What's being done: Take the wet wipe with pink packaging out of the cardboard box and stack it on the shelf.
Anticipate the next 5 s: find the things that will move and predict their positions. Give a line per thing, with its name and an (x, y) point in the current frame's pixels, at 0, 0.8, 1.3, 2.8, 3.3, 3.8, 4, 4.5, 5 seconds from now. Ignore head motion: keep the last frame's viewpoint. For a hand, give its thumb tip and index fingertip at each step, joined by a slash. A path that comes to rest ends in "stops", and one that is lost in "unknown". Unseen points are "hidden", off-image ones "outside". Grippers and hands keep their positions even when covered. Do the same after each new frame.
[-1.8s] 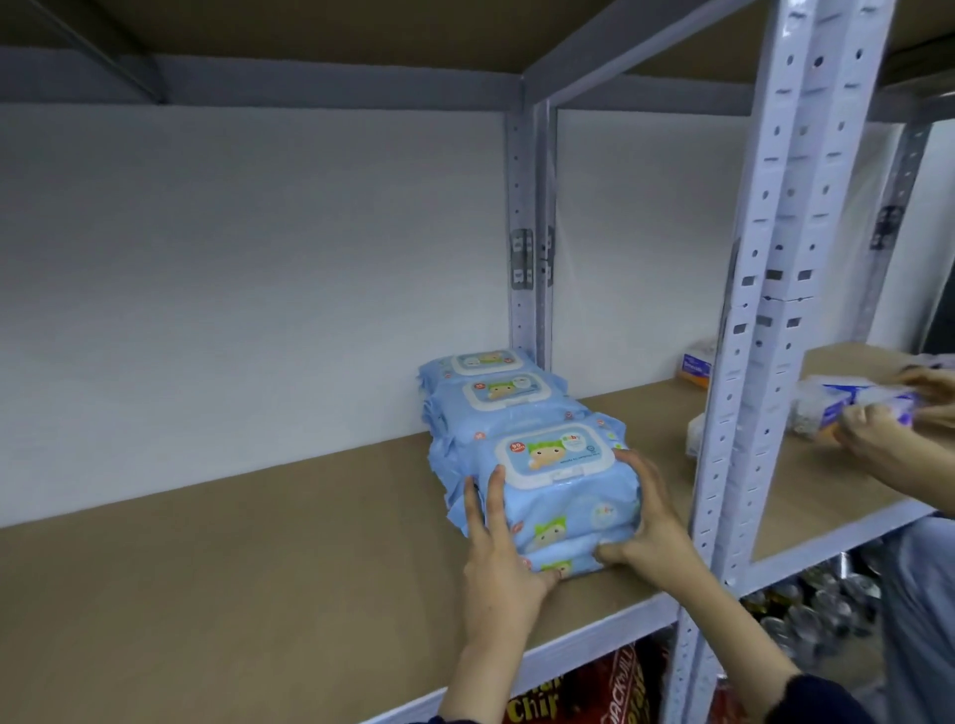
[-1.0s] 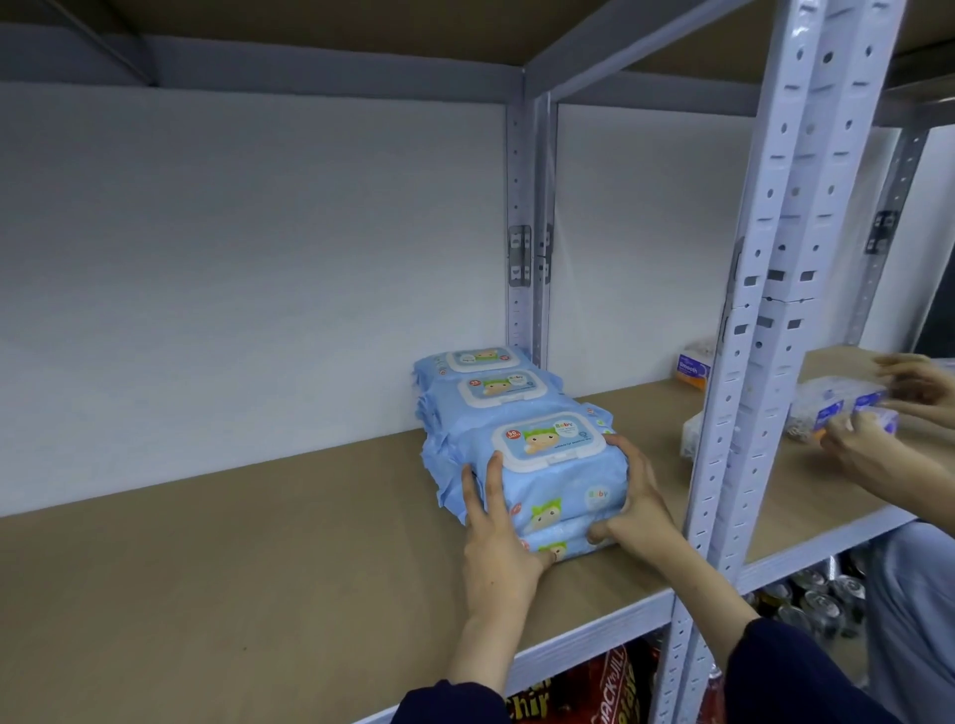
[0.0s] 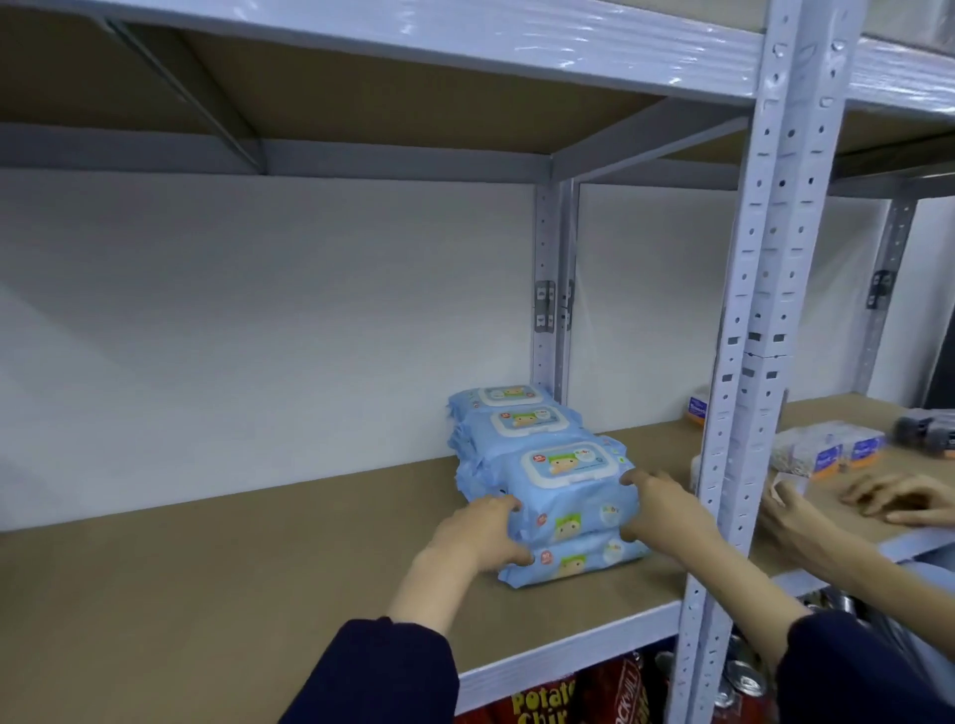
pink wet wipe pack: hidden outside outside outside outside (118, 696) (108, 716) (106, 717) (96, 720)
pink wet wipe pack: hidden outside outside outside outside (361, 622) (362, 632) (374, 635) (375, 635)
left hand: (529, 551)/(520, 501) outside outside outside outside outside/(142, 598) outside/(137, 644) outside/(145, 644) outside/(145, 644)
right hand: (626, 529)/(621, 473) outside outside outside outside (359, 696)/(384, 587) (352, 700)/(366, 588) (360, 682)/(358, 587) (364, 683)/(351, 585)

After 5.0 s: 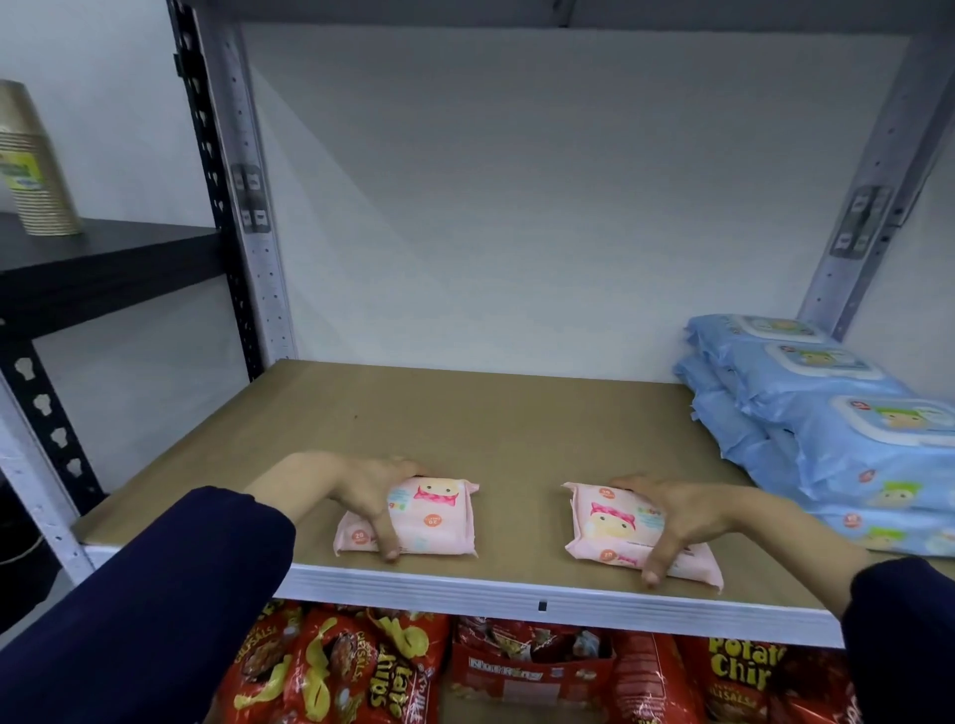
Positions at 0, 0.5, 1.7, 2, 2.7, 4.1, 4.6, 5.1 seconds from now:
pink wet wipe pack: (634, 533) (635, 571) stops
pink wet wipe pack: hidden hidden outside outside outside outside outside (425, 477)
pink wet wipe pack: hidden hidden outside outside outside outside outside (632, 547)
left hand: (399, 550)/(432, 473) (421, 526)/(437, 479) outside outside outside outside outside/(393, 676) (389, 549)/(420, 412)
right hand: (635, 572)/(603, 479) (638, 569)/(600, 490) outside outside outside outside outside/(617, 687) (618, 613)/(633, 494)

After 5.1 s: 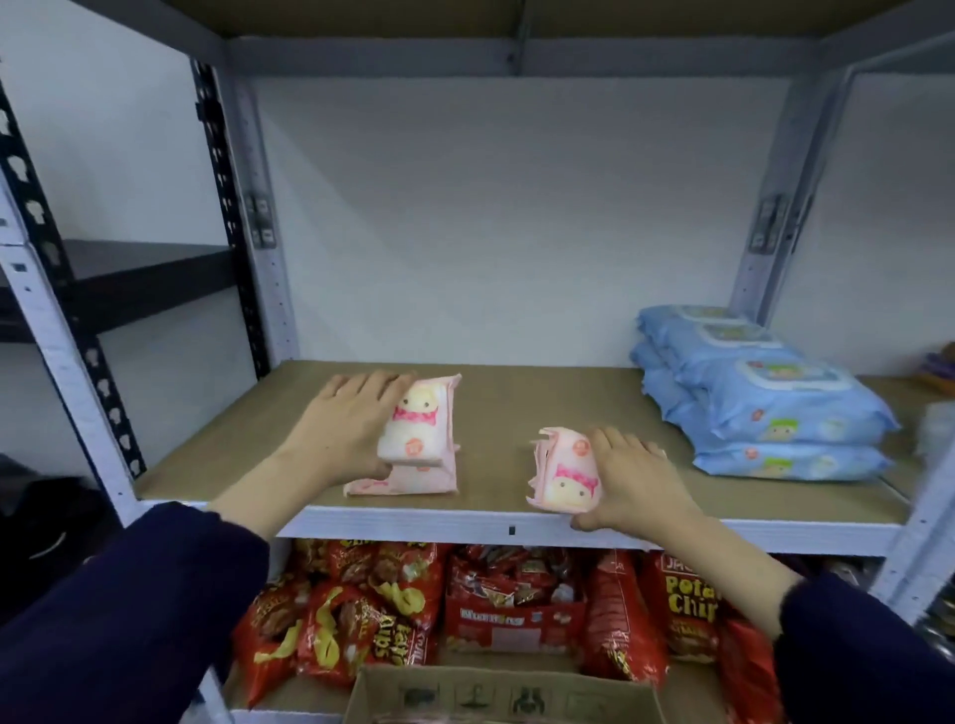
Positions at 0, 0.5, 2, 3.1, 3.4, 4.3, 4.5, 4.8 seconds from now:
pink wet wipe pack: (415, 421) (425, 444) (407, 453) stops
pink wet wipe pack: (575, 470) (577, 437) (582, 438) (566, 441) stops
left hand: (389, 477)/(409, 375) (409, 475)/(428, 417) (427, 444)/(429, 415) outside outside outside outside outside
right hand: (564, 517)/(576, 433) (575, 480)/(571, 425) (570, 450)/(557, 405) outside outside outside outside outside

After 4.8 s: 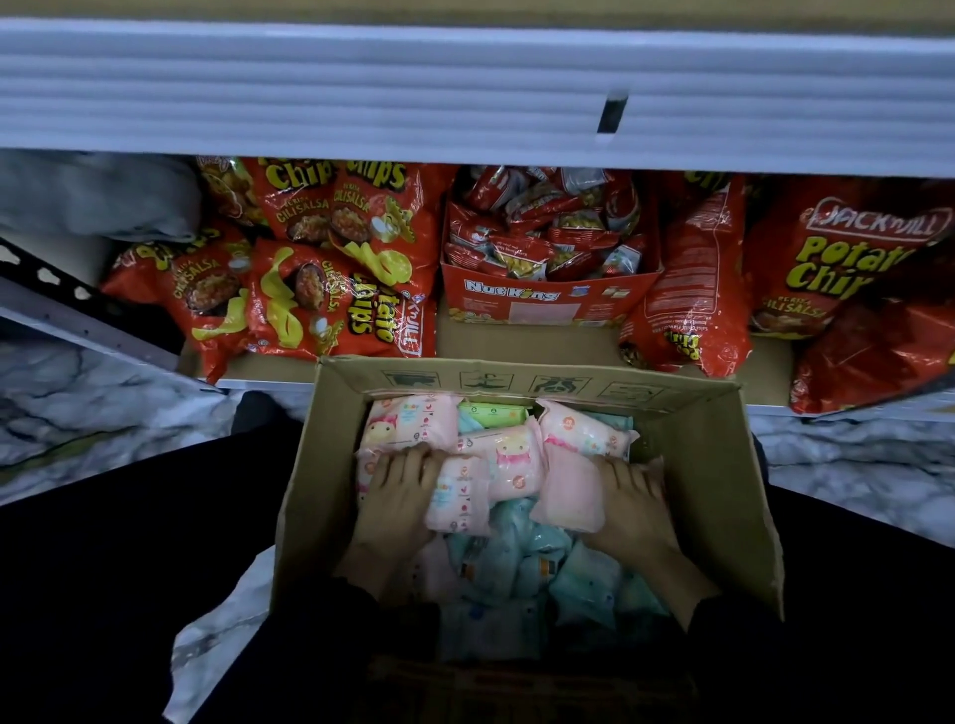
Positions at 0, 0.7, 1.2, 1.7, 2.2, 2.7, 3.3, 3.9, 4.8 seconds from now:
pink wet wipe pack: (451, 494) (438, 392) hidden outside outside outside outside outside outside
pink wet wipe pack: (573, 488) (723, 432) hidden hidden outside outside hidden hidden hidden
left hand: (434, 556)/(438, 461) (439, 400)/(397, 279) unknown
right hand: (573, 522)/(587, 444) (684, 496)/(765, 341) unknown

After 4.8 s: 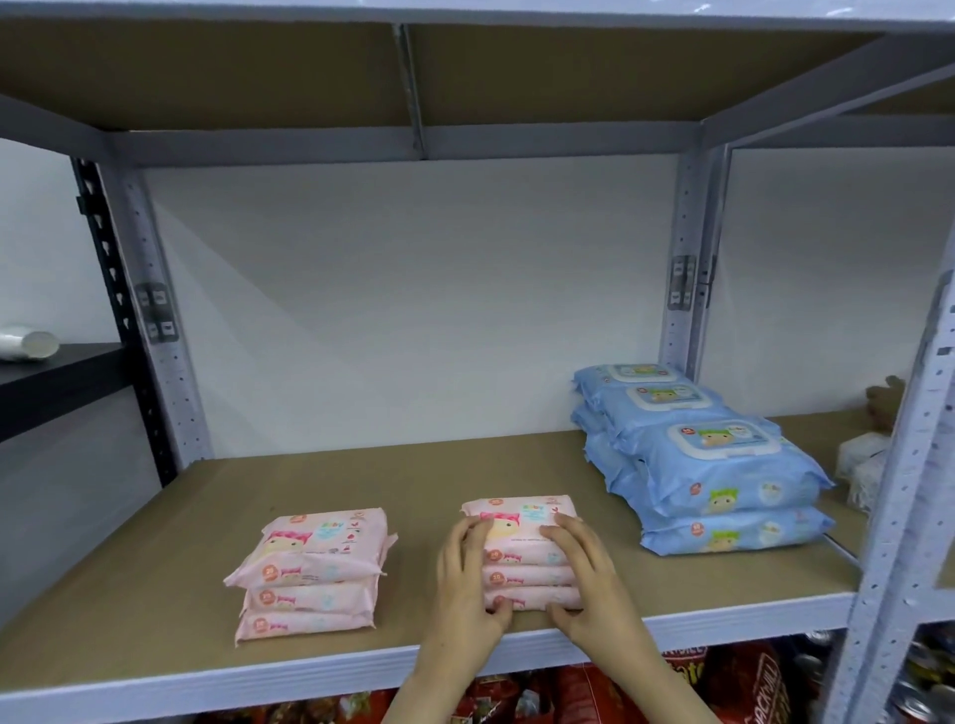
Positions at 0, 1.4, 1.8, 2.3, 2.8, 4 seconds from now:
pink wet wipe pack: (531, 597) (554, 484) (551, 482) (547, 482) (538, 489) (538, 489)
pink wet wipe pack: (309, 594) (309, 594) (309, 594) (309, 594) (309, 594) (340, 584)
pink wet wipe pack: (527, 575) (552, 469) stops
pink wet wipe pack: (521, 528) (545, 447) (546, 446) (544, 446) (535, 404) (535, 404)
left hand: (509, 590)/(497, 513) (538, 487)/(526, 436) (541, 483)/(529, 433) (520, 475)/(519, 431) (498, 495)/(494, 450) (276, 610)/(252, 549)
right hand: (550, 602)/(529, 527) (564, 480)/(562, 437) (575, 473)/(563, 430) (580, 465)/(566, 435) (524, 506)/(526, 469) (341, 627)/(350, 542)

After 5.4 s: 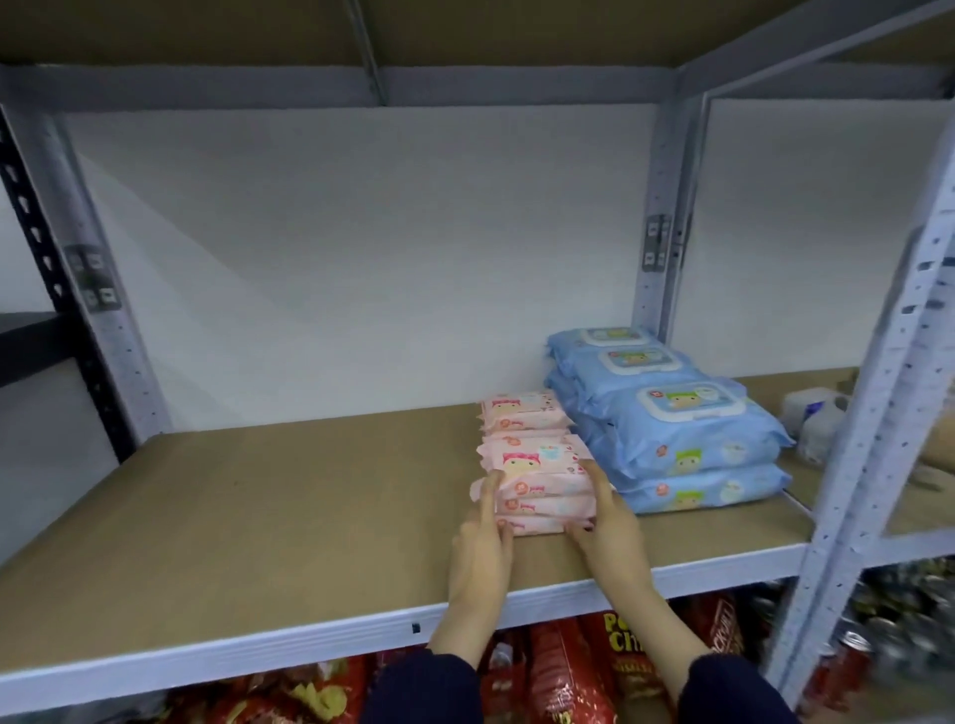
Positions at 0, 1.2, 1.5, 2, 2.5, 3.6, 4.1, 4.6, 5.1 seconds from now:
pink wet wipe pack: (540, 524) (518, 440) (517, 439) (516, 439) (519, 439) (518, 443) (518, 443) hidden hidden
pink wet wipe pack: (540, 505) (521, 428) (520, 428) (519, 426) (520, 425) (514, 442) hidden hidden hidden
pink wet wipe pack: (534, 464) (520, 400) (519, 399) (518, 398) (517, 398) (518, 418) hidden hidden hidden
left hand: (502, 516)/(495, 459) (487, 435)/(488, 394) (492, 434)/(489, 395) (495, 434)/(489, 395) (489, 432)/(490, 399) outside unknown
right hand: (572, 523)/(583, 457) (557, 389)/(541, 403) (555, 388)/(541, 395) (544, 394)/(541, 406) (552, 426)/(550, 397) outside outside outside outside

